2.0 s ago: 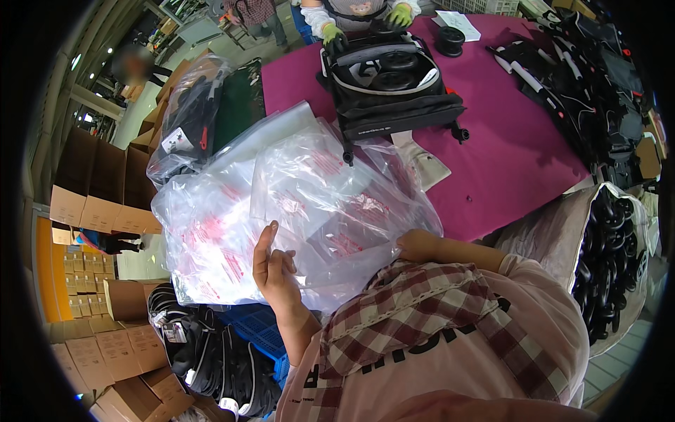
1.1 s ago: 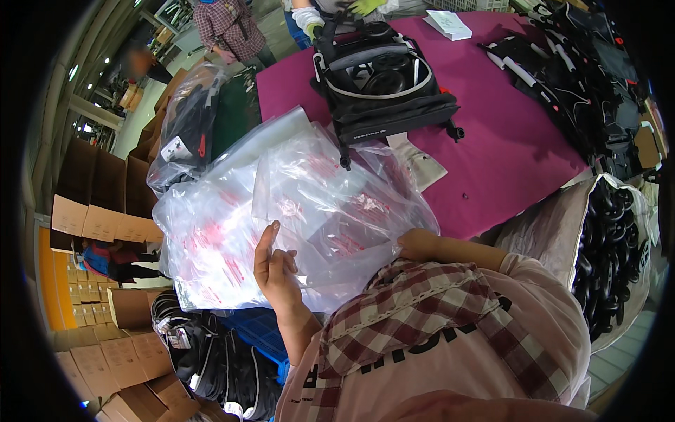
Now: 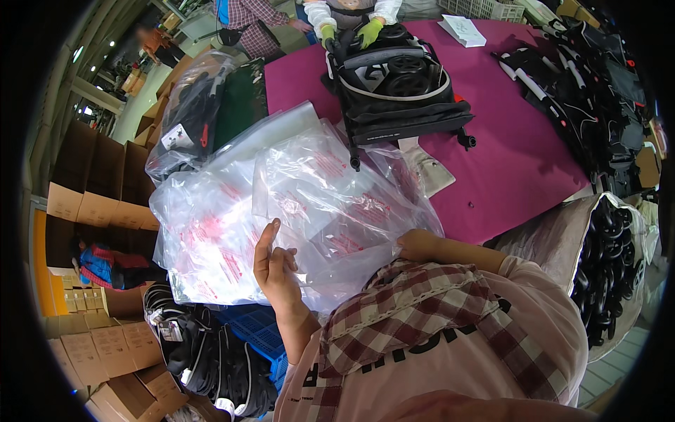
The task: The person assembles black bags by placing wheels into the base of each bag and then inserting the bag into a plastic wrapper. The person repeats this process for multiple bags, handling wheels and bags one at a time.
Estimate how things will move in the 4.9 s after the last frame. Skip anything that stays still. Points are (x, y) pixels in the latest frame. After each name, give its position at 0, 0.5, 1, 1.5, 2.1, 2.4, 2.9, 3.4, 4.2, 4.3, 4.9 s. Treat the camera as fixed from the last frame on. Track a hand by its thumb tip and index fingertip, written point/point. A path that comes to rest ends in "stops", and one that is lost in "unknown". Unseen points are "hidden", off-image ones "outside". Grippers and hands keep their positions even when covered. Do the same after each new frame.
clear plastic bag: (337, 211) (333, 210) (333, 209) (335, 210) (340, 213) (343, 214) (344, 212) (343, 209) (356, 208) (349, 213) (343, 216)

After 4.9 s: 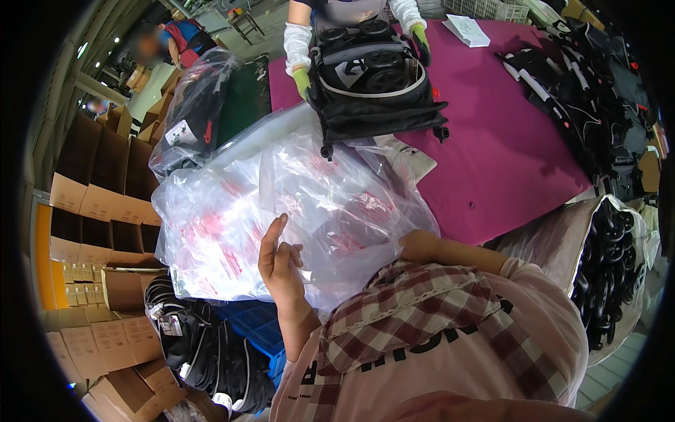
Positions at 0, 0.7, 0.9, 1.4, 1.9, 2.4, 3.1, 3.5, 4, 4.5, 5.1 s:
clear plastic bag: (340, 211) (329, 209) (305, 195) (383, 130) (381, 106) (385, 107) (390, 38) stops
left hand: (286, 246)/(280, 220) (265, 241)/(252, 215) (210, 205)/(184, 181) (314, 86)/(302, 69) (329, 42)/(310, 41) (390, 34)/(391, 23) (581, 321)/(597, 324) (572, 259)/(592, 255) (550, 160)/(554, 149) (524, 154)/(518, 143) (518, 154)/(516, 142)
right hand: (401, 254)/(407, 250) (398, 241)/(401, 242) (380, 172)/(381, 172) (444, 137)/(440, 138) (434, 77)/(433, 82) (441, 81)/(443, 82) (476, 214)/(475, 213) (462, 221)/(460, 221) (532, 142)/(539, 137) (562, 130)/(567, 124) (566, 135)/(570, 131)

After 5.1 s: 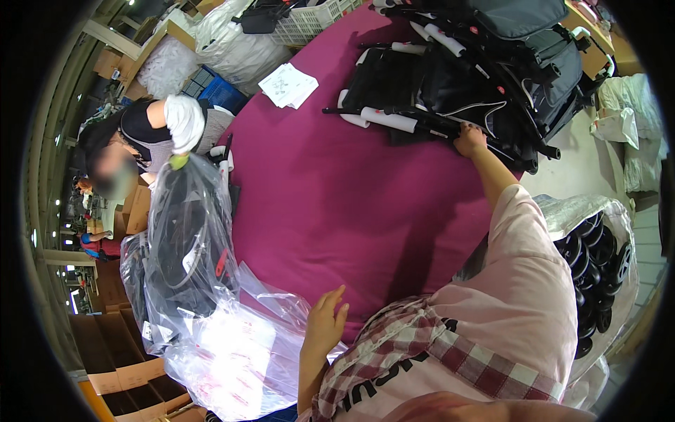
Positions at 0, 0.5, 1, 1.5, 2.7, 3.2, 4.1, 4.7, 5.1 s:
black folded stroller frame with fabric seat: (501, 15) (501, 15) outside outside (413, 123) (423, 96) (341, 157) (333, 283) (341, 268)
left hand: (346, 306)/(343, 287) (360, 302)/(357, 282) (372, 296)/(368, 276) (378, 299)/(372, 278) (349, 338)/(347, 321) (363, 318)/(360, 300) (343, 355)/(337, 341) (290, 315)/(297, 295) (285, 290)/(298, 275)
right hand: (457, 141)/(464, 126) (448, 150)/(452, 127) (505, 17)/(493, 21) (490, 6)/(486, 9) (428, 203)/(427, 201) (462, 61)/(473, 50) (367, 178)/(369, 102) (430, 324)/(406, 283) (447, 316)/(422, 283)

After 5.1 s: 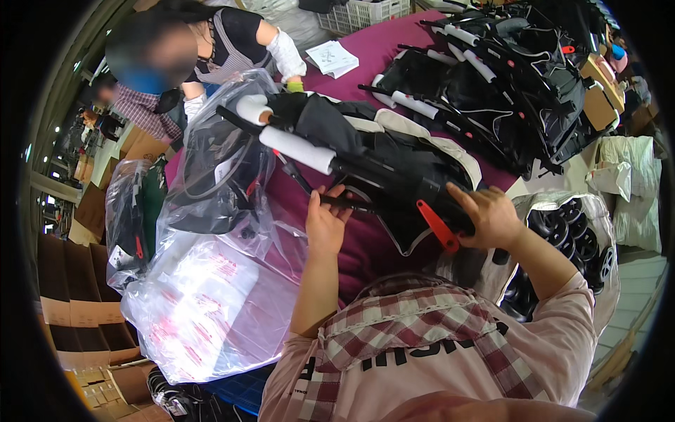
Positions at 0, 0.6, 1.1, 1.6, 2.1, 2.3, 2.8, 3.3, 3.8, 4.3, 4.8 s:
black folded stroller frame with fabric seat: (380, 169) (400, 149) (392, 155) (377, 179) (374, 194) (361, 198) (318, 214) (321, 204) (314, 210) stops
left hand: (312, 193)/(325, 187) (319, 124)/(305, 107) (315, 251)/(315, 244) (309, 267)/(312, 260) (285, 309)/(288, 300) (290, 318)/(293, 311) (294, 285)/(282, 277) (287, 282)/(281, 285) (296, 275)/(295, 275) (317, 342)/(319, 339) (308, 366)/(309, 363)
right hand: (463, 237)/(451, 184) (470, 148)/(456, 120) (465, 123)/(469, 123) (444, 149)/(446, 146) (451, 203)/(472, 212) (434, 212)/(457, 224) (395, 258)/(400, 253) (392, 255)/(393, 261) (405, 260)/(406, 249) (334, 287)/(339, 285) (306, 339)/(307, 334)

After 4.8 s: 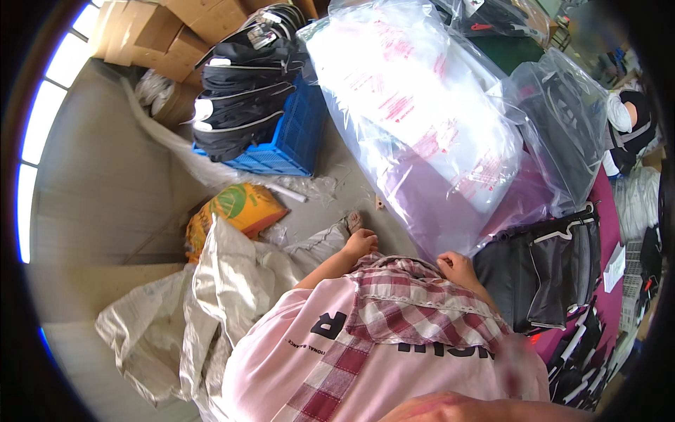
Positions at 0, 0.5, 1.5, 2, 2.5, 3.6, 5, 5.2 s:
black fabric canopy with grey trim: (248, 84) (248, 84) (247, 75) (232, 65) (340, 25) (513, 176) (526, 264) (529, 284)
left hand: (374, 235)/(373, 232) (289, 133)/(281, 132) (248, 77)/(245, 85) (254, 73)/(250, 72) (417, 102)/(414, 96) (430, 136)/(442, 149) (517, 210)/(529, 183) (526, 231)/(540, 206)
right hand: (438, 260)/(439, 258) (392, 207)/(396, 207) (396, 190)/(402, 195) (401, 193)/(406, 197) (420, 230)/(420, 231) (499, 249)/(518, 240) (544, 332)/(540, 325) (546, 344)/(553, 347)

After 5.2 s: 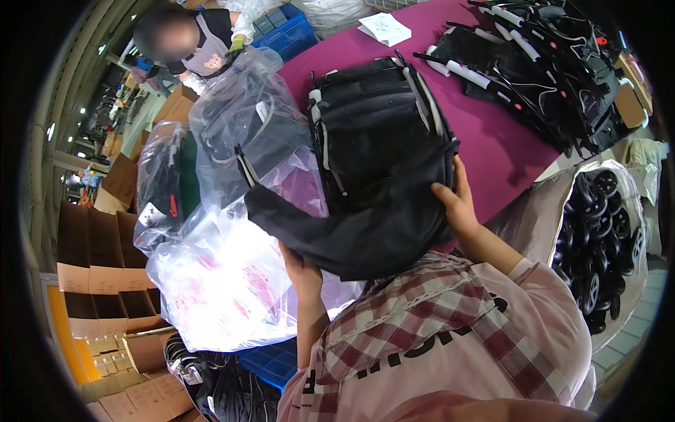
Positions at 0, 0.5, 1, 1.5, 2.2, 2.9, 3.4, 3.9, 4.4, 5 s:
black fabric canopy with grey trim: (364, 227) (380, 216) (375, 171) (375, 142) (385, 138) stops
black double wheel assembly: hidden hidden hidden hidden hidden (583, 222) (587, 228) (387, 277) (366, 239) (297, 115)
black double wheel assembly: hidden hidden hidden hidden hidden (602, 204) (613, 219) (447, 269) (419, 219) (339, 91)
left hand: (306, 246)/(284, 228) (356, 215)/(343, 193) (353, 175)/(336, 158) (380, 184)/(372, 159) (382, 204)/(378, 179) (395, 239)/(388, 220) (390, 237)/(386, 222) (381, 227)/(394, 222) (351, 239)/(351, 231) (312, 132)/(311, 122)
right hand: (436, 184)/(448, 154) (431, 215)/(449, 186) (425, 151)/(424, 127) (430, 160)/(432, 140) (559, 258)/(572, 249) (603, 218)/(609, 204) (608, 225)/(610, 211) (422, 255)/(401, 243) (423, 198)/(419, 189) (356, 106)/(340, 99)

